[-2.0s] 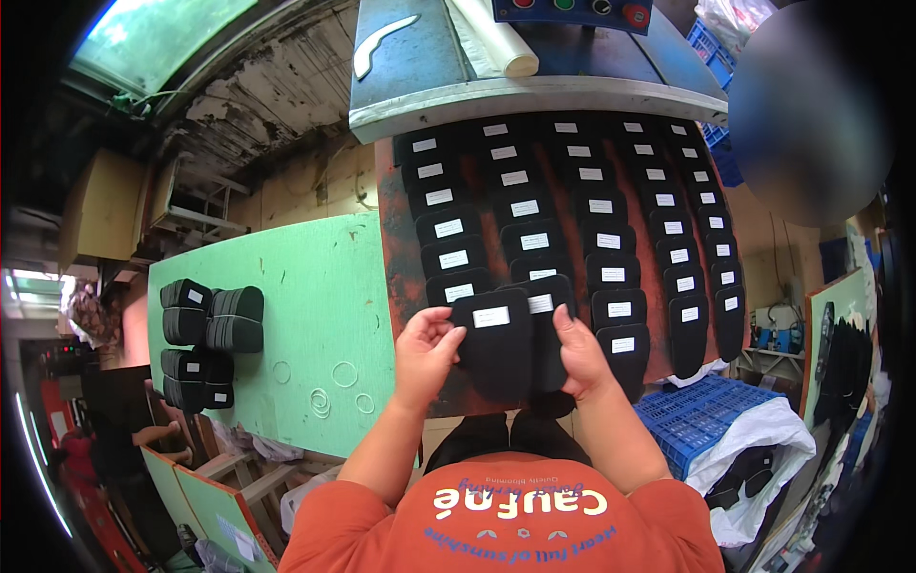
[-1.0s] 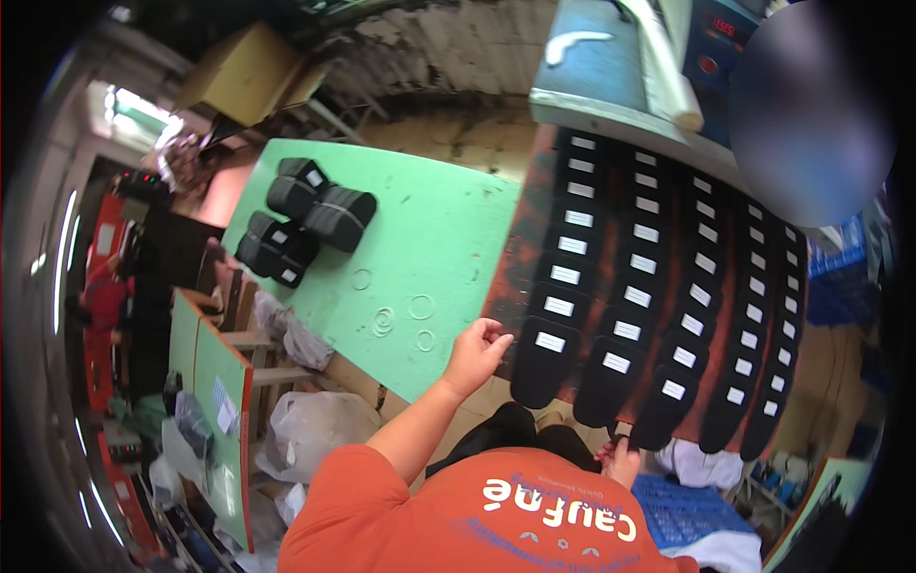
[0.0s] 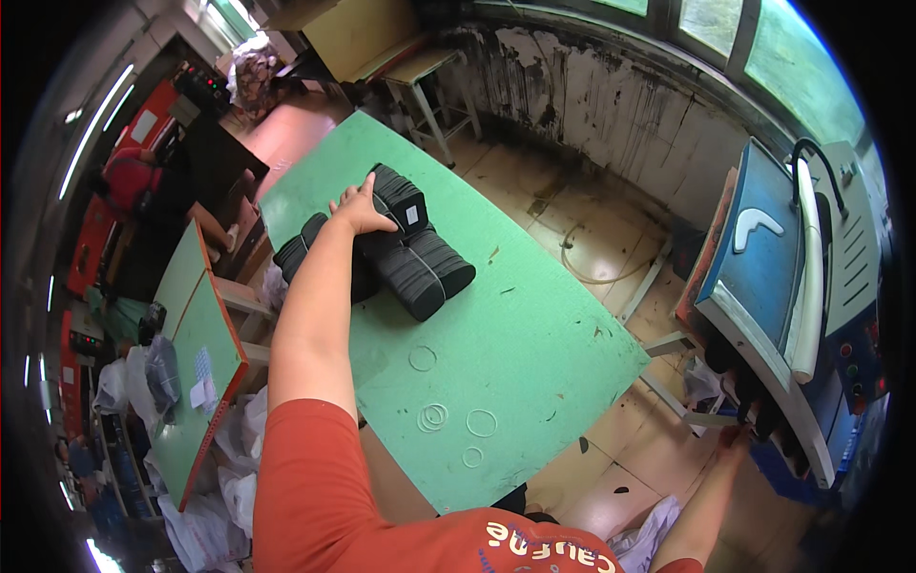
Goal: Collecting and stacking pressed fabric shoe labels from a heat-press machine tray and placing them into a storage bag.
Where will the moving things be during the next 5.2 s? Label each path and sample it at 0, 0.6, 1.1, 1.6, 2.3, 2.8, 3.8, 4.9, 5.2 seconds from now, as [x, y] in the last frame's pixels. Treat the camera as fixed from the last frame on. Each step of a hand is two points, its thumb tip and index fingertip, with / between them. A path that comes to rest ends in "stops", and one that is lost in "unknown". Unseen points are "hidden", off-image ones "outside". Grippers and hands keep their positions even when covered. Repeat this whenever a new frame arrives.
red heat-press tray: [723, 344] hidden hidden hidden hidden hidden [764, 422] [730, 426] [718, 465]
bundle of black insoles: [398, 201] [566, 426] [609, 454] [551, 444] [511, 390] [508, 376] stops
bundle of black insoles: [409, 282] [409, 282] [409, 282] [409, 282] [401, 255] [502, 487] [575, 473] [496, 421] [496, 421]
white rubber band: hidden [561, 443] [610, 499] [448, 421] [424, 386] hidden hidden hidden hidden
white rubber band: hidden [398, 262] [398, 262] [398, 262] [397, 246] [489, 506] hidden hidden hidden
left hand: [393, 232]/[364, 176] [555, 456]/[529, 385] [581, 523]/[576, 520] [476, 440]/[474, 428] [433, 298]/[411, 266] [437, 475]/[439, 483] [476, 516]/[472, 508] [722, 480]/[735, 462] [753, 452]/[754, 434]
right hand: [749, 421]/[741, 417] [640, 456]/[633, 384] [631, 441]/[634, 399] [579, 429]/[579, 407] [538, 372]/[555, 356] [548, 461]/[491, 438] [594, 460]/[597, 446] [710, 504]/[696, 483] [683, 547]/[683, 528]

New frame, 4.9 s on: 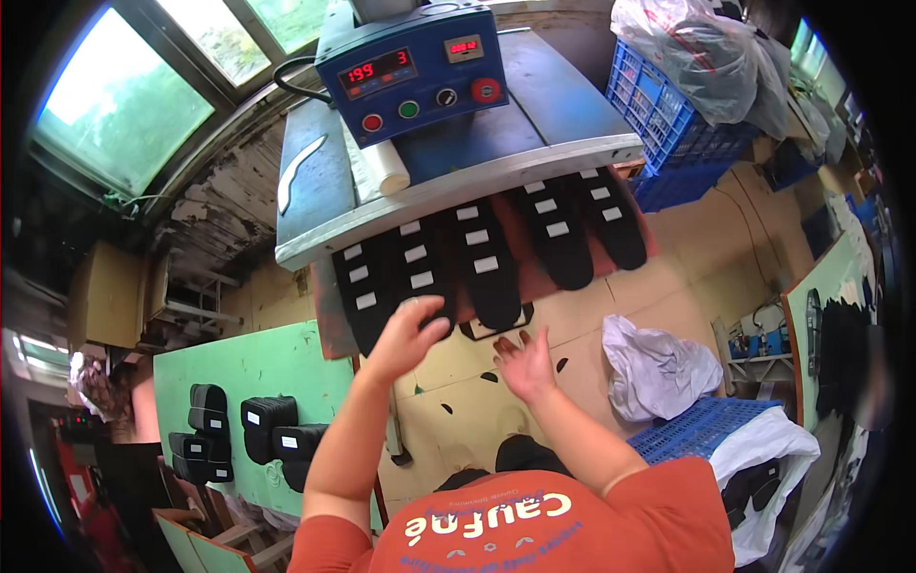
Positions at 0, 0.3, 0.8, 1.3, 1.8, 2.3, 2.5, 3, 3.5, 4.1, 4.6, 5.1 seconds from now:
red heat-press tray: [479, 265] [502, 298] [508, 317] stops
stack of black labeled insoles: hidden hidden [535, 433] [591, 399] [594, 342] [644, 328] [644, 302] [627, 308] [628, 322] [638, 321] [713, 419] [689, 485]
white rubber band: hidden hidden hidden hidden hidden hidden hidden hidden hidden hidden [632, 404] [701, 480]
left hand: [441, 327]/[441, 302] [480, 265]/[471, 253] [531, 432]/[548, 400] [544, 216]/[512, 212] [569, 276]/[570, 277] [629, 294]/[630, 291] [567, 243]/[571, 231] [599, 259]/[602, 258] [603, 277]/[616, 273] [605, 291]/[612, 271] [605, 408]/[614, 405] [679, 544]/[723, 517]
right hand: [541, 324]/[514, 325] [543, 382]/[522, 371] [556, 442]/[537, 429] [596, 419]/[617, 398] [615, 392]/[636, 341] [661, 377]/[675, 327] [652, 367]/[666, 322] [641, 359]/[662, 299] [637, 364]/[649, 294] [651, 353]/[661, 280] [720, 436]/[699, 401] [676, 501]/[716, 457]

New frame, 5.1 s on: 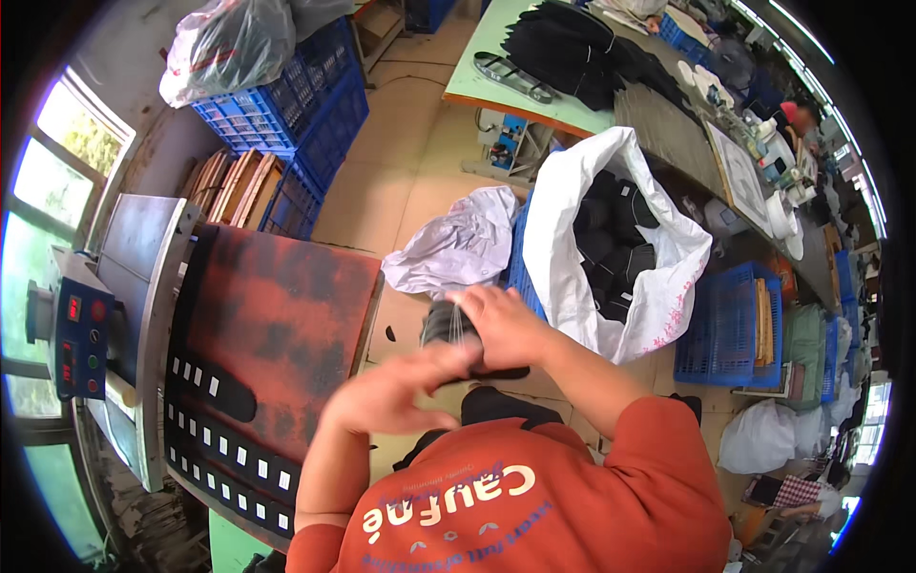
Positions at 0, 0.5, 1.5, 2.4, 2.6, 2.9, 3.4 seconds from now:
stack of black labeled insoles: [461, 338] [611, 261] hidden hidden hidden hidden hidden
stack of black labeled insoles: hidden hidden [256, 403] [272, 451] [283, 447] [282, 453] [221, 457]
white rubber band: [455, 327] [600, 265] hidden hidden hidden hidden hidden
left hand: [454, 418]/[474, 346] [512, 297]/[513, 280] [195, 410]/[191, 410] [197, 464]/[195, 468] [241, 493]/[253, 491] [275, 489]/[255, 474] [187, 462]/[185, 436]
right hand: [471, 360]/[453, 291] [610, 266]/[609, 252] [264, 410]/[260, 356] [275, 460]/[266, 405] [285, 443]/[281, 427] [285, 448]/[274, 436] [261, 457]/[207, 445]

